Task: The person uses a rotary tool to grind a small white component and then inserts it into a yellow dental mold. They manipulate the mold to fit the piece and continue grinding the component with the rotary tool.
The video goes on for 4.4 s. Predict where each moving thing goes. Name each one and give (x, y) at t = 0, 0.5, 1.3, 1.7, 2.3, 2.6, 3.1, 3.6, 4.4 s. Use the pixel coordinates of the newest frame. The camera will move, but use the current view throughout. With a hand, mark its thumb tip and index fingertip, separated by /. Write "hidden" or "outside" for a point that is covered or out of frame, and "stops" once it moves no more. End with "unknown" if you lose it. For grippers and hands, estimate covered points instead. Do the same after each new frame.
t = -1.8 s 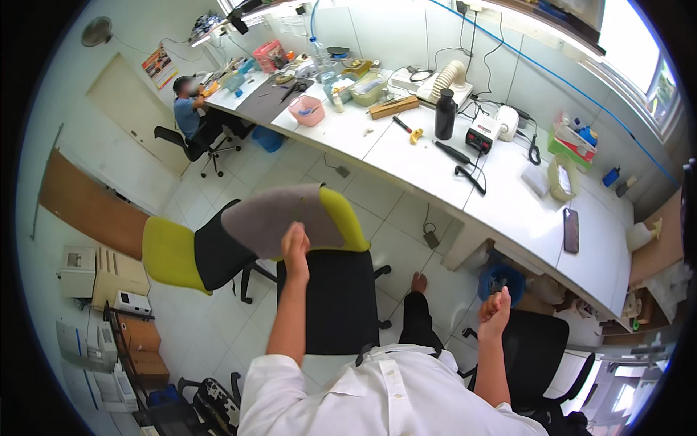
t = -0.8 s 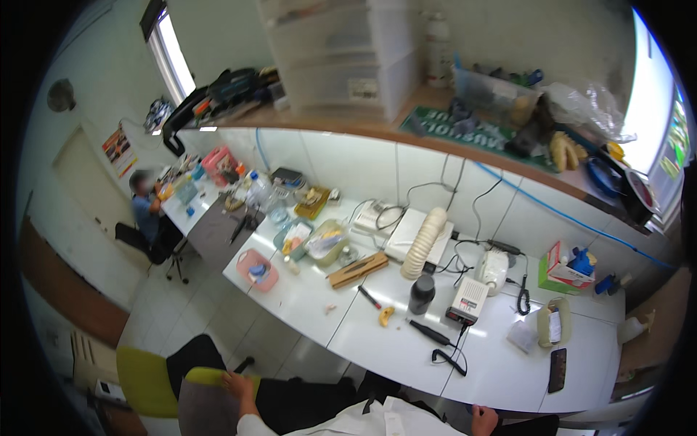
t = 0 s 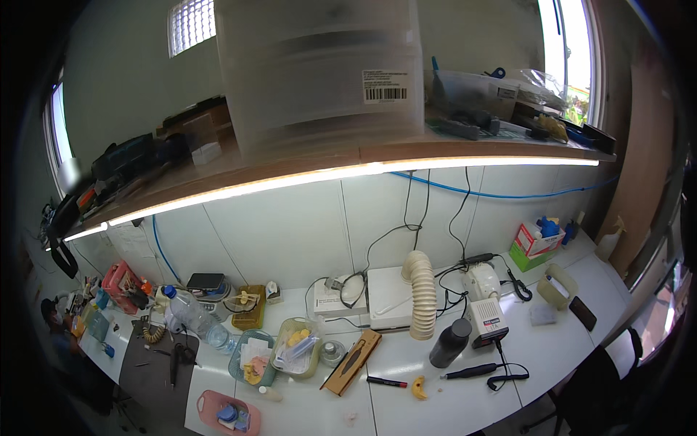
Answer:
left hand: (353, 397)/(341, 397) (362, 397)/(351, 395) outside outside outside outside outside/(329, 432) outside outside
right hand: (448, 419)/(459, 407) (457, 429)/(475, 416) outside/(467, 435) (470, 400)/(464, 394) (476, 420)/(470, 418) outside (447, 429)/(454, 419) outside/(459, 435) (453, 416)/(457, 405)

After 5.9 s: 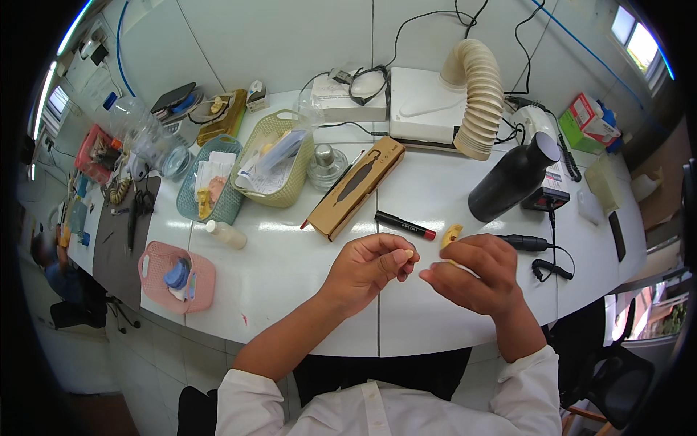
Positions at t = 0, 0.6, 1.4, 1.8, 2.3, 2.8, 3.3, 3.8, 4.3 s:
black rotary tool handpiece: (518, 242) (527, 252) (466, 270) (460, 266) stops
small white tooth-shaped component: (409, 254) (409, 265) (418, 279) (420, 289) stops
left hand: (401, 254)/(409, 251) (398, 268)/(408, 259) (414, 281)/(416, 273) (415, 291)/(417, 280) stops
right hand: (437, 271)/(442, 265) (524, 256)/(526, 243) (432, 283)/(455, 269) (427, 283)/(457, 269) (427, 287)/(457, 272) (427, 285)/(458, 272) (427, 287)/(455, 273) stops

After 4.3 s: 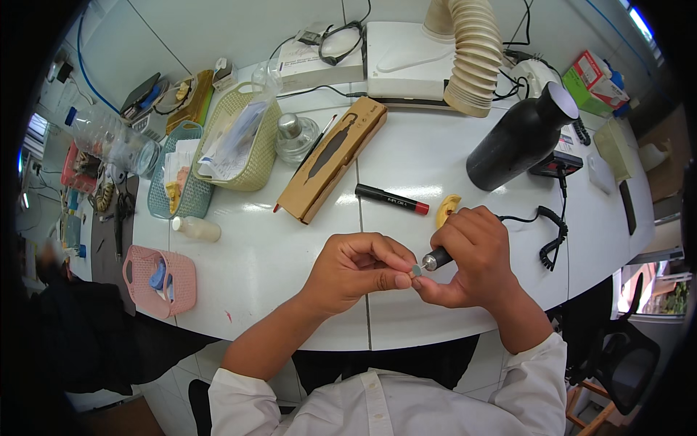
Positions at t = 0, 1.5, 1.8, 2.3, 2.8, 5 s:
right hand: (417, 272)/(446, 255) (416, 273)/(446, 256) (417, 274)/(446, 255) (418, 273)/(447, 256) (418, 272)/(447, 253) (409, 285)/(443, 259)

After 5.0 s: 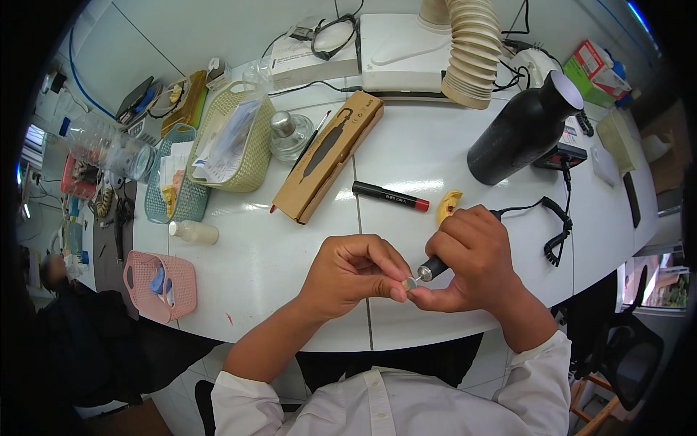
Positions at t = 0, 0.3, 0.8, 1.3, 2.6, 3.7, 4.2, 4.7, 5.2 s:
small white tooth-shaped component: (405, 283) (406, 282) (405, 282) (405, 282) (407, 277) (408, 266) (406, 270) (406, 275) (406, 278)
left hand: (405, 297)/(392, 277) (404, 295)/(391, 277) (401, 292)/(391, 279) (401, 291)/(391, 278) (401, 279)/(404, 271) (402, 270)/(411, 255) (398, 277)/(400, 264) (398, 283)/(397, 268) (401, 289)/(395, 272)
right hand: (409, 286)/(445, 258) (410, 285)/(442, 260) (411, 285)/(442, 262) (410, 286)/(442, 262) (416, 276)/(445, 253) (414, 269)/(445, 248) (414, 276)/(445, 253) stops

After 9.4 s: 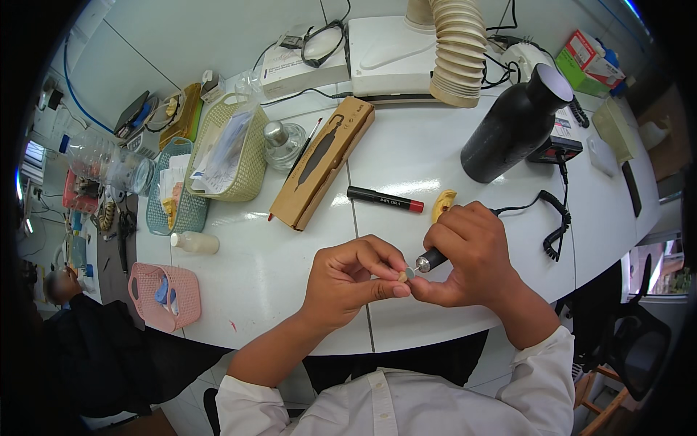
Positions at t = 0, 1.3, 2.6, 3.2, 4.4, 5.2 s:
left hand: (404, 296)/(387, 283) (399, 285)/(392, 273) (402, 284)/(392, 273) (398, 279)/(388, 268) (398, 287)/(390, 267) (401, 290)/(394, 270)

